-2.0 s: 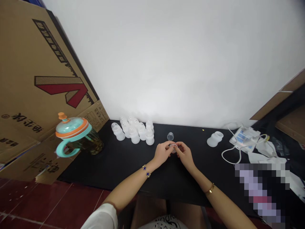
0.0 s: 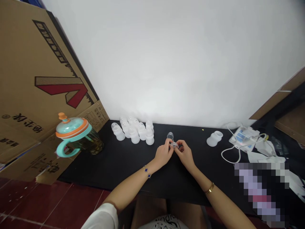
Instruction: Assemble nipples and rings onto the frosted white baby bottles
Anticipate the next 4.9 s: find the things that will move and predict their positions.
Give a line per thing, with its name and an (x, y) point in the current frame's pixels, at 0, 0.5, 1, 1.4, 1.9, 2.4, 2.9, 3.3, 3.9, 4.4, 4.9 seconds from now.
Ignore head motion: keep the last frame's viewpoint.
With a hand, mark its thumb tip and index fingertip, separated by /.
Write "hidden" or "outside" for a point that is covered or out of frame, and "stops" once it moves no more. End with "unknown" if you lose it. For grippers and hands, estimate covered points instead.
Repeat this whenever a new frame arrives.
left hand: (173, 146)/(173, 143) (173, 145)/(173, 144) (173, 145)/(174, 144) (173, 146)/(174, 145) (172, 149)/(174, 145) (171, 146)/(172, 143) (173, 143)/(171, 142) (173, 142)/(174, 144) (170, 138)/(173, 142) stops

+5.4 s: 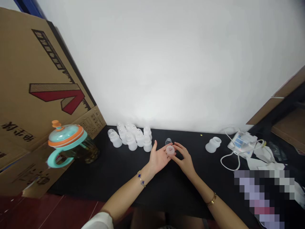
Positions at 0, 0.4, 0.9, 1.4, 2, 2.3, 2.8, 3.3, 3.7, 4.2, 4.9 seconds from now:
clear nipple with screw ring: (170, 150) (168, 148) (170, 152) (170, 153) (167, 150) (166, 150) (167, 148) (167, 145) (168, 144) (166, 141) (168, 143)
frosted white baby bottle: (213, 145) (213, 145) (213, 145) (213, 145) (202, 141) (183, 148) (182, 149) (182, 149) (181, 148) stops
left hand: (157, 140)/(172, 144) (160, 145)/(168, 141) (165, 151)/(172, 144) (166, 154)/(172, 145) (165, 153)/(169, 143) (163, 151)/(167, 142) (169, 152)/(169, 142) (164, 141)/(172, 145) (168, 147)/(169, 143) (164, 142)/(167, 141) (169, 147)/(167, 141)
right hand: (171, 155)/(172, 146) (183, 145)/(176, 144) (178, 149)/(174, 148) (208, 142)/(225, 138) (196, 141)/(200, 138) (183, 144)/(180, 143) (185, 142)/(176, 144) (183, 145)/(178, 144) (177, 152)/(180, 142) (176, 151)/(178, 142) (179, 151)/(178, 142)

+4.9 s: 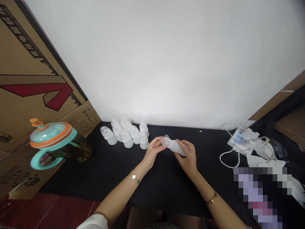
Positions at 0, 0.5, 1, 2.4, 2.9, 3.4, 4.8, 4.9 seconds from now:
frosted white baby bottle: (176, 147) (176, 147) (176, 148) (174, 150) stops
right hand: (177, 149)/(176, 140) (177, 150)/(176, 141) (175, 150)/(177, 141) (173, 151)/(173, 146) (173, 151)/(172, 146) (172, 151)/(171, 145) (170, 152)/(174, 143) (171, 152)/(173, 143)

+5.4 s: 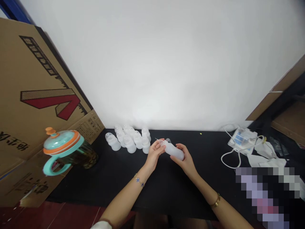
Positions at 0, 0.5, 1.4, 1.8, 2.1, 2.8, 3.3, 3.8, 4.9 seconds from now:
right hand: (172, 156)/(176, 146) (172, 156)/(175, 147) (172, 156)/(173, 148) (172, 155)/(171, 148) stops

